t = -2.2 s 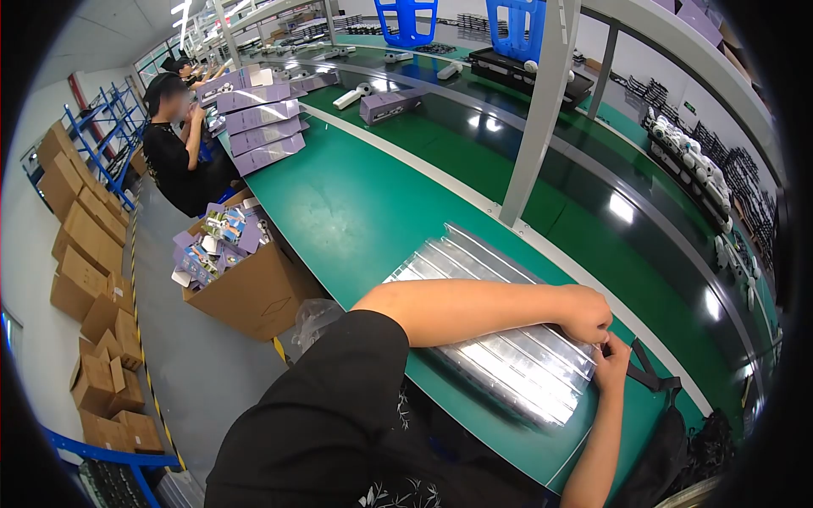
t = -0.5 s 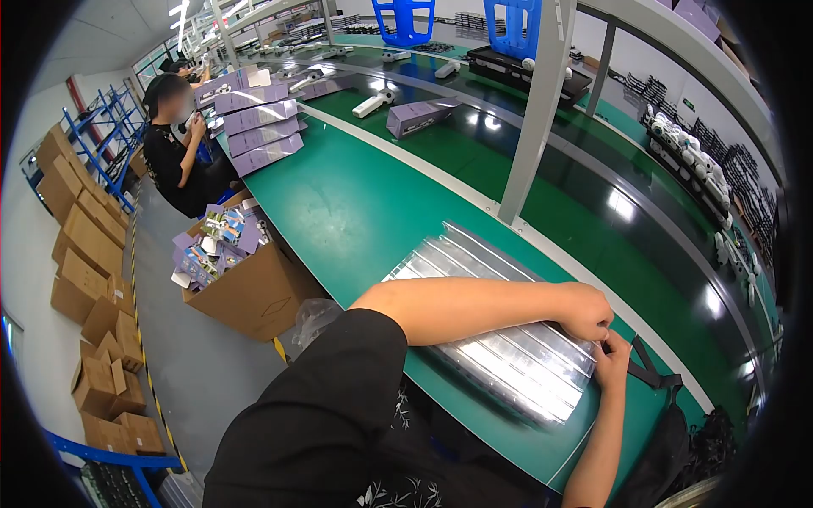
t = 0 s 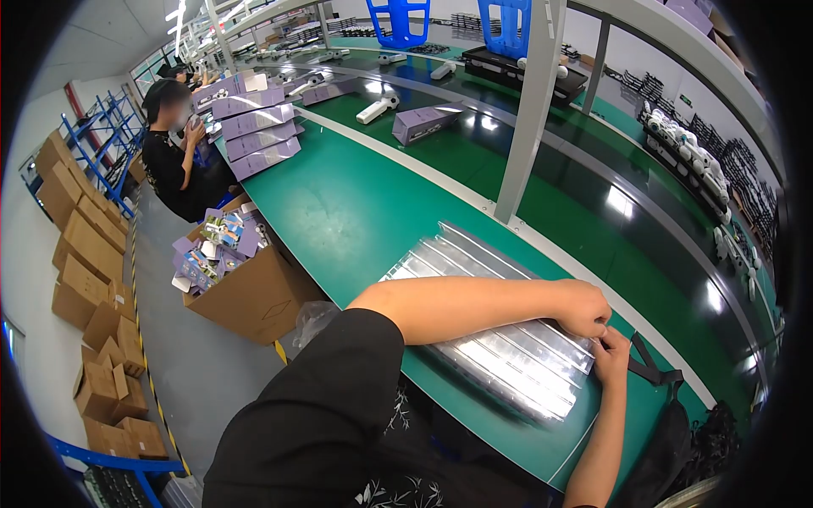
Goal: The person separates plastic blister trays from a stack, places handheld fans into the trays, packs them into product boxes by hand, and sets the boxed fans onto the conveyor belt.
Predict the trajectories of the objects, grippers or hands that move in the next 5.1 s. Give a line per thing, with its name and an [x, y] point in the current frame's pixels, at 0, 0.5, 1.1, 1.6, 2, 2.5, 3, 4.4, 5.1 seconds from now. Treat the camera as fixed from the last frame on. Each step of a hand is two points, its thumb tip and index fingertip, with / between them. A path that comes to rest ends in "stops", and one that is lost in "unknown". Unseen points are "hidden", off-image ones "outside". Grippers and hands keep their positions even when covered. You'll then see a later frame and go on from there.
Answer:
clear plastic sleeve: hidden hidden [584, 350] [590, 364] [626, 348] [644, 325] stops
purple product box: [423, 122] [423, 122] [423, 122] [423, 122] [423, 122] [423, 122] [423, 122] [423, 122] [590, 207]
right hand: [591, 338]/[594, 335] [590, 335]/[594, 335] [592, 334]/[596, 339] [611, 335]/[613, 334] [655, 331]/[654, 326] [662, 332]/[661, 328] [660, 335]/[664, 329] [632, 331]/[654, 312] [631, 328]/[657, 314]

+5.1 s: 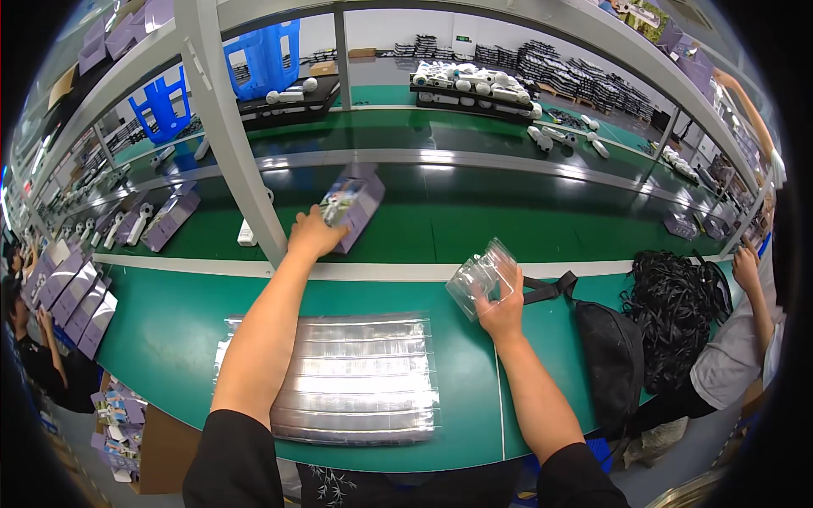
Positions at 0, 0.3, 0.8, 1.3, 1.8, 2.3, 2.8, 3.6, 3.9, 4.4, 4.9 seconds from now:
clear plastic sleeve: [481, 278] [485, 277] [487, 276] [492, 217] [307, 223] [340, 228] [480, 119] [530, 215] [544, 213] [571, 210] [571, 210]
purple product box: [352, 210] [394, 221] [423, 210] [400, 257] [372, 274] [384, 271] [393, 217] [444, 194] [500, 214] stops
white handheld fan: [250, 226] [250, 226] [250, 226] [250, 226] [279, 228] [329, 225] [473, 119] [507, 200] [548, 209] stops
left hand: [341, 229]/[318, 208] [357, 247]/[343, 208] [392, 234]/[378, 207] [397, 260]/[396, 227] [404, 276]/[411, 246] [407, 273]/[409, 249] [374, 205]/[378, 223] [340, 183]/[356, 199] [362, 192]/[366, 198] [381, 213]/[377, 206] [371, 237]/[366, 232]
right hand: [475, 285]/[491, 256] [478, 284]/[494, 256] [477, 284]/[497, 255] [469, 230]/[480, 197] [320, 195]/[298, 200] [363, 218]/[348, 210] [490, 143]/[494, 123] [503, 224]/[497, 194] [538, 218]/[521, 190] outside/[418, 507] [423, 449]/[419, 445]

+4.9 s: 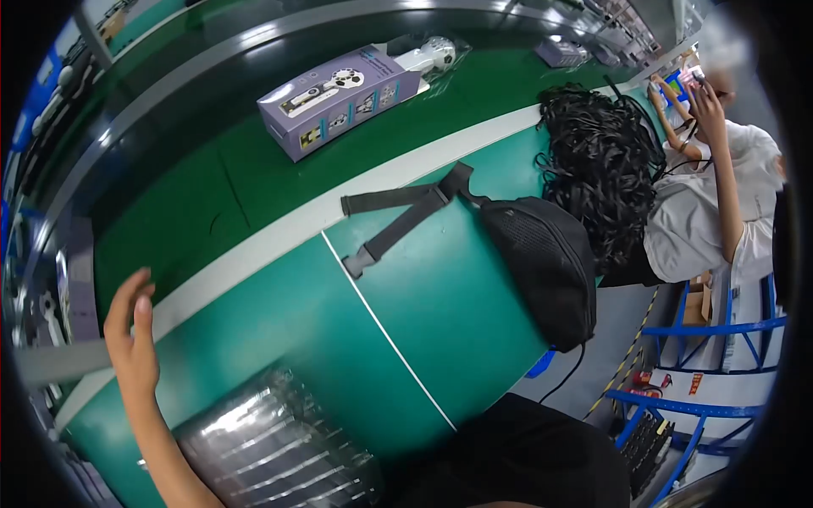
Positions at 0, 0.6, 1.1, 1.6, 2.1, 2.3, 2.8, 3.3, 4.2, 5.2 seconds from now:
purple product box: [76, 279] [76, 279] [76, 279] [76, 279] [115, 203] [114, 211] [111, 241] [116, 250] [142, 278] [167, 373]
white handheld fan: [52, 320] [52, 320] [52, 320] [52, 320] [52, 320] [52, 320] [52, 320] [52, 320] [52, 320] [121, 231]
left hand: [143, 296]/[142, 275] [123, 313]/[115, 293] [127, 314]/[121, 294] [131, 329]/[125, 306] [102, 304]/[72, 287] [118, 309]/[82, 293] [83, 293]/[98, 288] [107, 315]/[82, 287] [137, 356]/[97, 299] [156, 404]/[121, 352]
right hand: [369, 392]/[363, 387] [350, 421]/[343, 416] [385, 448]/[379, 442] [419, 437]/[413, 434] [404, 482]/[389, 474] outside [205, 368]/[165, 285] [179, 403]/[152, 385] [131, 386]/[119, 389] [78, 263]/[64, 274]

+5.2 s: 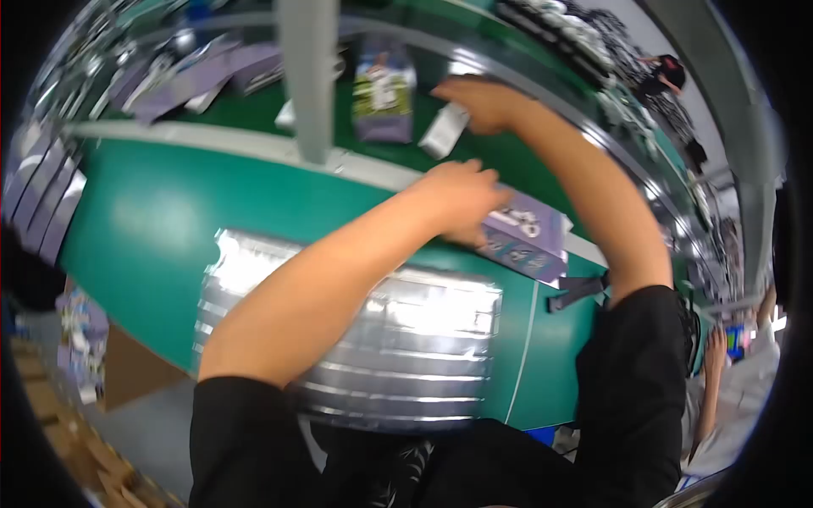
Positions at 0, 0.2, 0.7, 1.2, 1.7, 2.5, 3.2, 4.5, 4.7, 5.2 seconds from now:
purple product box: [521, 235] [509, 207] [514, 145] [467, 93] [469, 88] [613, 184] [635, 209] [635, 209] hidden hidden
white handheld fan: [447, 124] [473, 136] [489, 140] [499, 142] [520, 172] [602, 213] [674, 261] hidden hidden hidden
clear plastic sleeve: hidden hidden [461, 362] [537, 175] [518, 182] [608, 222] [677, 264] hidden hidden hidden
purple product box: [384, 89] [384, 89] [384, 89] [384, 89] [384, 89] [384, 89] [522, 131] [456, 81] [473, 91] [483, 104]
clear plastic sleeve: hidden hidden hidden hidden hidden hidden hidden [527, 171] [531, 174] [556, 170]
left hand: [471, 236]/[497, 193] [465, 220]/[486, 172] [506, 164]/[487, 108] [482, 105]/[440, 49] [471, 112]/[439, 62] [583, 193]/[615, 158] [537, 149]/[518, 121] [440, 52]/[452, 56] [452, 60]/[464, 62] [456, 65]/[482, 74]
right hand: [463, 111]/[432, 92] [488, 133]/[488, 124] [469, 358]/[464, 378] [532, 130]/[537, 147] [536, 174]/[524, 150] [637, 226]/[641, 208] [504, 355]/[491, 353] [511, 115]/[512, 139] [529, 139]/[513, 140] [564, 163]/[543, 140]

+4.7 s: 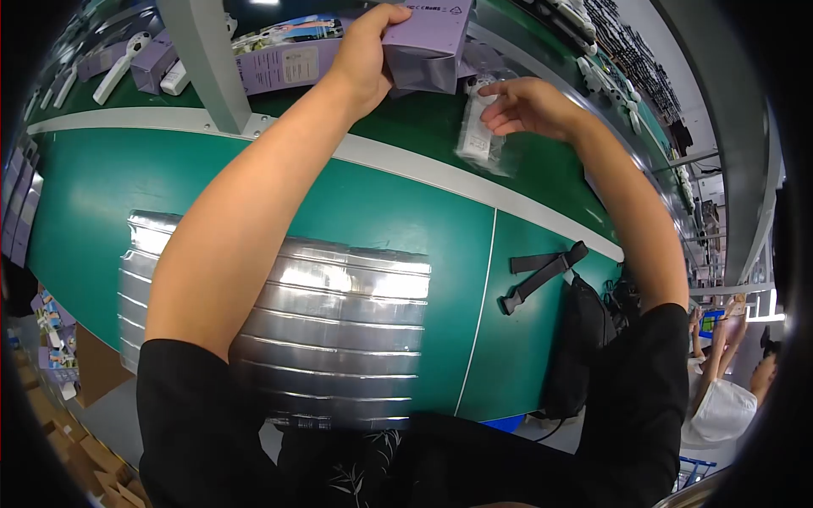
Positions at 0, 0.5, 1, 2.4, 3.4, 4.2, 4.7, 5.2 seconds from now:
purple product box: [428, 44] [434, 57] [467, 83] [632, 211] stops
white handheld fan: [478, 124] [478, 124] [551, 169] [643, 232] [643, 232] hidden hidden hidden
clear plastic sleeve: [489, 132] [524, 132] [535, 172] [676, 261] hidden hidden hidden hidden
purple product box: [480, 58] [480, 58] [480, 58] [657, 135] outside [492, 52] [561, 95] [572, 117]
white handheld fan: [474, 132] [474, 132] [474, 132] [474, 132] [474, 132] [619, 86] [616, 129] [609, 170]
clear plastic sleeve: hidden hidden hidden hidden [481, 114] [613, 91] [615, 133] [614, 175]
purple product box: [286, 60] [286, 60] [286, 60] [286, 60] [286, 60] [286, 60] [286, 60] [494, 67]
left hand: [398, 9]/[416, 13] [402, 14]/[436, 24] [457, 39]/[477, 65] [585, 148]/[600, 81] outside outside/[452, 28] [512, 76]/[492, 34] [474, 96]/[456, 48]
right hand: [494, 98]/[478, 101] [536, 129]/[513, 103] [555, 188]/[548, 161] [523, 285]/[508, 290] [487, 78]/[484, 88] [611, 125]/[625, 106] [596, 147]/[600, 127] [608, 154]/[612, 141]

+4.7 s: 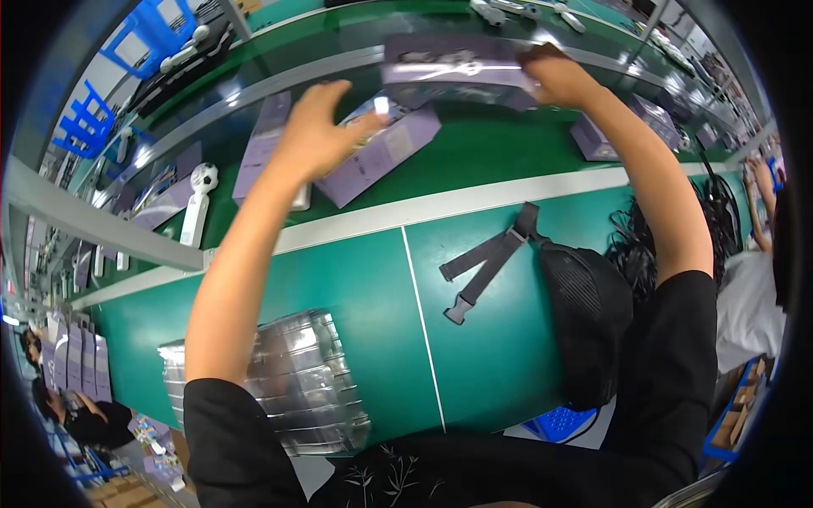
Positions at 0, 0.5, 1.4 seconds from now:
purple product box: [457, 72] [483, 84] [483, 84]
white handheld fan: [522, 65] [547, 109] [547, 109]
clear plastic sleeve: [527, 69] [554, 111] [554, 111]
purple product box: [381, 152] [352, 117] [256, 129]
left hand: [369, 112]/[345, 81] [351, 152]/[327, 117] [242, 114]/[245, 112]
right hand: [533, 91]/[525, 69] [561, 86]/[558, 69] [297, 374]/[327, 394]

